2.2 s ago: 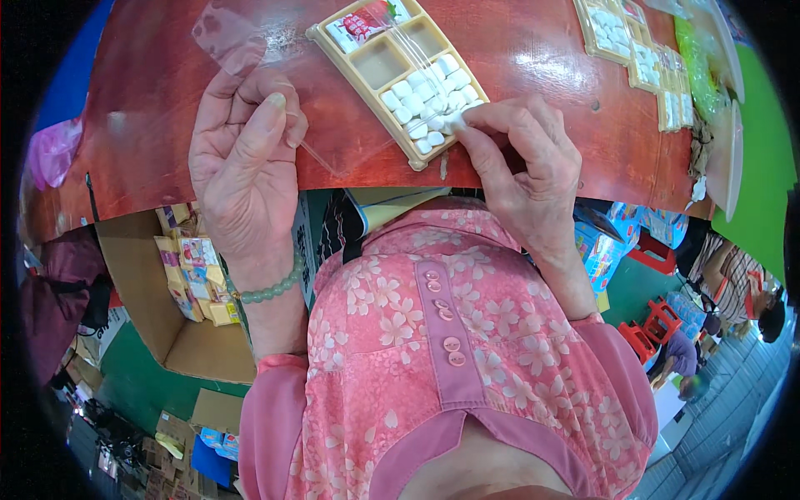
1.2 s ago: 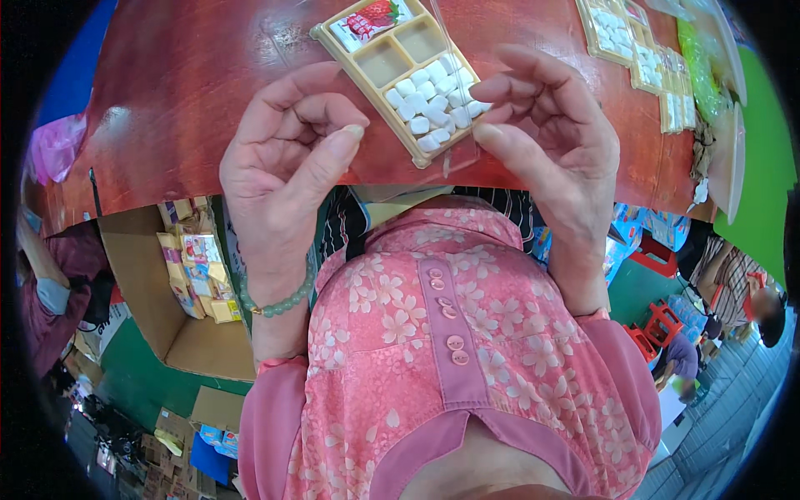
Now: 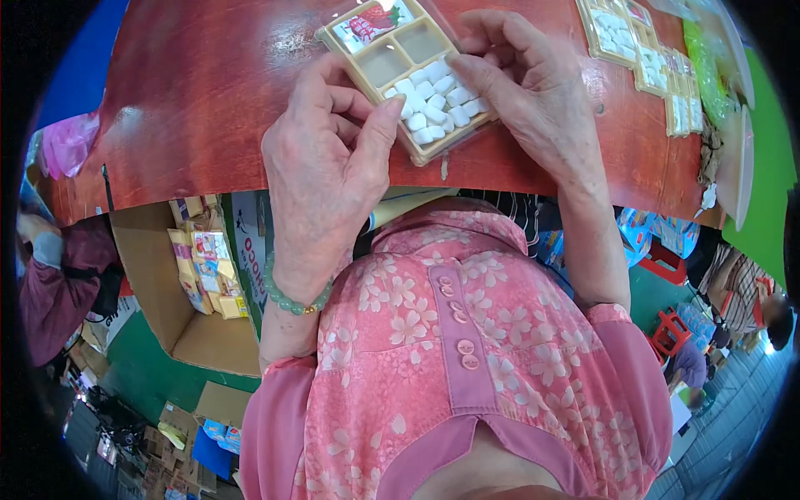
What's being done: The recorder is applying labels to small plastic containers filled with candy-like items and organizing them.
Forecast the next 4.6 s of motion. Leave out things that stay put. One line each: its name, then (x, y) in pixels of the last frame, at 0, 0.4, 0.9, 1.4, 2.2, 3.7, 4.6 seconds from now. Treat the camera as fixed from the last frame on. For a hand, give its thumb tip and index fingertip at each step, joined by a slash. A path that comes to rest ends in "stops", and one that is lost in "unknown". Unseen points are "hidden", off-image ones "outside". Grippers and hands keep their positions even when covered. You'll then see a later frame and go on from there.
beige candy tray with strawberry packet: (408, 72) (403, 77) (397, 72) (379, 62) (464, 116) (470, 124) (471, 95)
clear plastic lid: (410, 75) (404, 78) (398, 73) (381, 63) (463, 115) (470, 123) (470, 94)
yellow label backing sheet: (406, 201) (406, 201) (406, 201) (406, 201) (406, 201) (406, 201) (397, 180)
left hand: (396, 105)/(357, 65) (374, 103)/(329, 35) (427, 174)/(433, 126) (431, 166)/(438, 130) (450, 113)/(466, 86) (462, 107)/(468, 73) (471, 133)/(483, 114)
right hand: (463, 61)/(464, 28) (458, 62)/(461, 32) (453, 68)/(449, 35) (387, 81)/(347, 39) (469, 54)/(455, 6) (501, 217)/(501, 190) (431, 200)/(426, 188)

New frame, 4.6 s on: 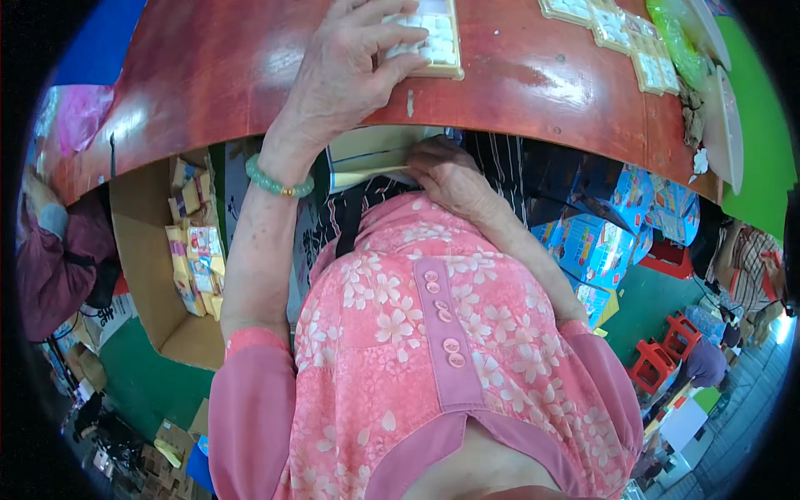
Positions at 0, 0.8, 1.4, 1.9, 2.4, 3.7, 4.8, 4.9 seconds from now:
beige candy tray with strawberry packet: (422, 27) (412, 50) stops
clear plastic lid: (422, 27) (412, 50) stops
yellow label backing sheet: (381, 156) (356, 193) (348, 176) (349, 188) (347, 193) (359, 159) stops
pink label strip: hidden hidden (286, 149) (304, 166) (308, 174) (363, 158) (369, 157) (369, 156)
left hand: (428, 61)/(433, 37) (284, 174)/(294, 185) (285, 165)/(292, 153) (323, 183)/(332, 172) (308, 198)/(318, 183) (365, 194)/(373, 197) (372, 192)/(385, 194) (372, 192)/(384, 192)
right hand: (415, 175)/(410, 164) (411, 226)/(399, 216) (391, 235)/(392, 224) (340, 184)/(312, 156) (345, 191)/(324, 168) (391, 195)/(379, 181) stops

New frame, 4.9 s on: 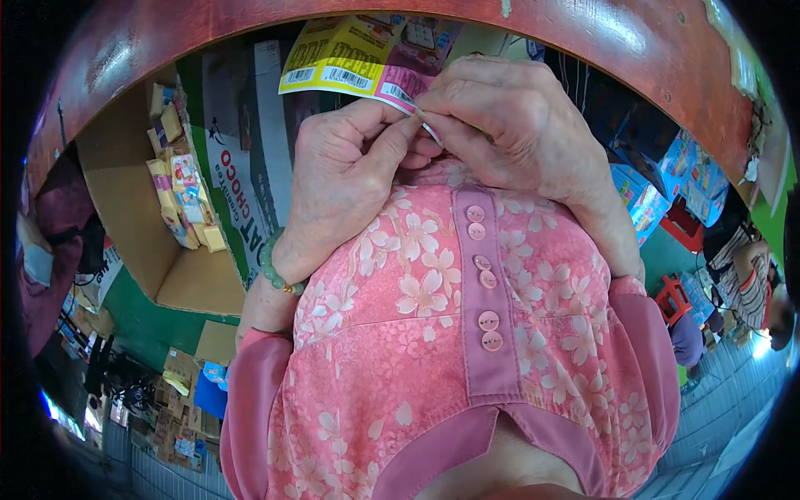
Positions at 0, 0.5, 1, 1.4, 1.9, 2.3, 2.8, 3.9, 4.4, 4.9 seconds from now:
yellow label backing sheet: (394, 66) (388, 63) (383, 66) (382, 69) (391, 80) (416, 86) (413, 74) (535, 67) stops
pink label strip: (411, 70) (409, 66) (405, 73) (405, 73) (433, 71) (544, 121) (672, 241) (693, 270) (640, 219) (651, 251)
left hand: (412, 120)/(429, 122) (411, 119)/(427, 120) (410, 123)/(426, 121) (409, 120)/(425, 119) (370, 112)/(381, 119) (369, 103)/(380, 118) (358, 101)/(371, 107) (481, 96)/(490, 114) (588, 160)/(593, 159) (565, 156)/(560, 105)
right hand: (445, 124)/(434, 110) (438, 112)/(429, 104) (428, 127)/(422, 118) (425, 111)/(423, 110) (478, 99)/(483, 88) (588, 208)/(613, 185) (696, 287)/(706, 259) (715, 297)/(736, 275) (696, 292)/(727, 280) (713, 296)/(736, 272)

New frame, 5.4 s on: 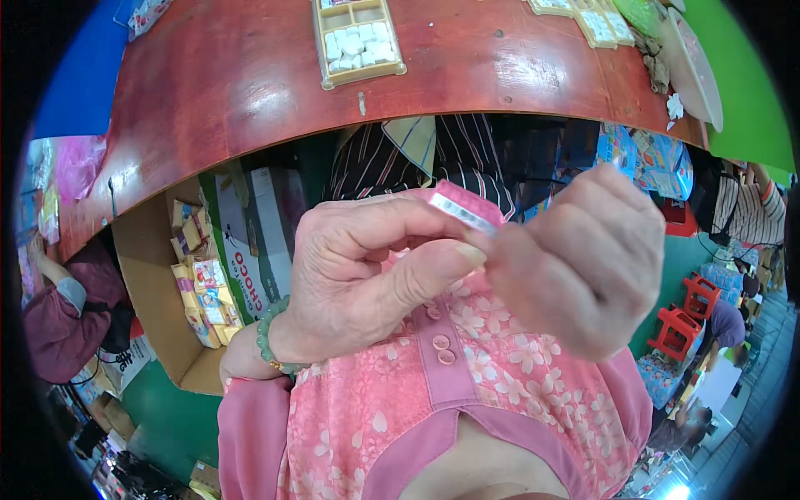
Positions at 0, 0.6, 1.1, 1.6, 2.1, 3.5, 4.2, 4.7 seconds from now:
pink label strip: (465, 206) (385, 200) (368, 149) (366, 41) (364, 16) (368, 28) (375, 32) (363, 31)
left hand: (474, 265)/(477, 238) (344, 256)/(337, 255) (253, 230)/(271, 203) (297, 56)/(285, 70) (311, 25)/(294, 41) (316, 37)/(285, 60) (342, 37)/(291, 56) (346, 36)/(298, 51)
right hand: (494, 246)/(523, 244) (478, 220)/(497, 163) (487, 85)/(442, 80) (439, 31)/(435, 32) (422, 6)/(424, 9) (408, 19)/(419, 25) (417, 26)/(446, 6) (365, 78)/(368, 21)

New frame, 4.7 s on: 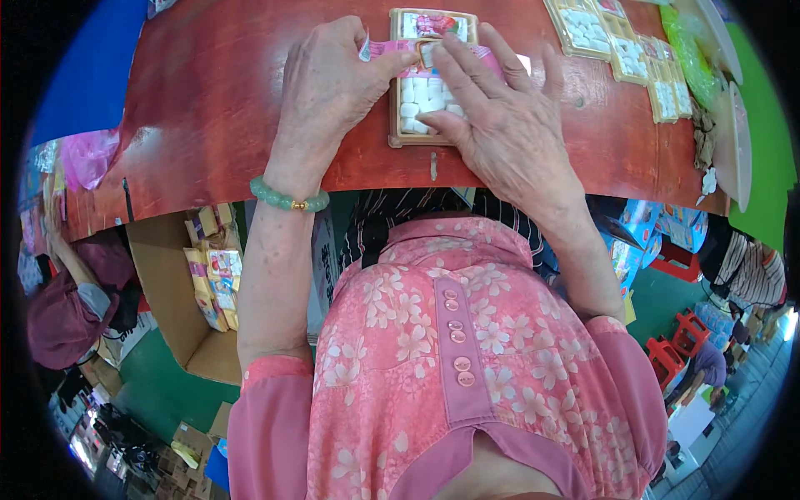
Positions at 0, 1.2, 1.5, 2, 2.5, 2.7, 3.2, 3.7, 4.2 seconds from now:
beige candy tray with strawberry packet: (432, 76) (376, 175) (378, 180) (385, 181) (396, 191) (369, 194) (352, 254) (404, 222) (441, 208)
clear plastic lid: (432, 76) (376, 175) (378, 180) (385, 181) (396, 191) (369, 194) (352, 254) (404, 222) (441, 208)
pink label strip: (431, 57) (377, 143) (374, 155) (385, 161) (395, 175) (376, 177) (398, 196) (445, 182) (471, 173)
left hand: (410, 57)/(353, 64) (338, 176)/(305, 208) (336, 179)/(326, 194) (347, 189)/(339, 180) (366, 194)/(347, 184) (362, 204)/(340, 199) (368, 234)/(335, 206) (385, 240)/(343, 225) (410, 239)/(364, 222)
right hand: (429, 114)/(440, 50) (423, 217)/(381, 141) (436, 210)/(383, 150) (442, 209)/(390, 154) (448, 236)/(421, 145) (435, 183)/(430, 99) (456, 192)/(451, 151) (487, 165)/(466, 133) (502, 193)/(508, 139)

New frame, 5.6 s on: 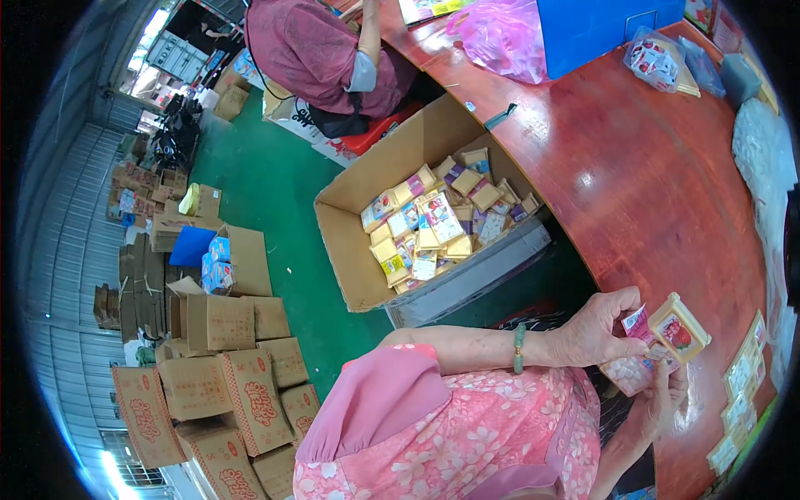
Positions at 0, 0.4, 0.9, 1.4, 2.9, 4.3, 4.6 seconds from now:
beige candy tray with strawberry packet: (654, 346) (649, 373) (625, 389) (617, 392) (647, 348) hidden hidden
clear plastic lid: (654, 346) (649, 375) (625, 392) (617, 394) (647, 348) hidden hidden
pink label strip: (652, 346) (636, 373) (604, 401) (592, 412) hidden hidden hidden
second beige candy tray: (745, 355) (745, 355) (745, 355) (745, 355) (745, 355) (745, 350) (712, 331)
third beige candy tray: (739, 412) (739, 412) (739, 412) (739, 412) (739, 412) (747, 397) (726, 386)
left hand: (644, 352)/(629, 327) (633, 360)/(624, 346) (600, 401)/(600, 376) (597, 411)/(640, 358) (635, 369)/(645, 348) (425, 153)/(414, 139) (476, 164)/(475, 153)
right hand: (667, 360)/(667, 343) (663, 390)/(666, 375) (624, 387)/(629, 384) (611, 389)/(612, 374) (634, 369)/(644, 350) (725, 347)/(751, 344) (696, 325)/(733, 318)

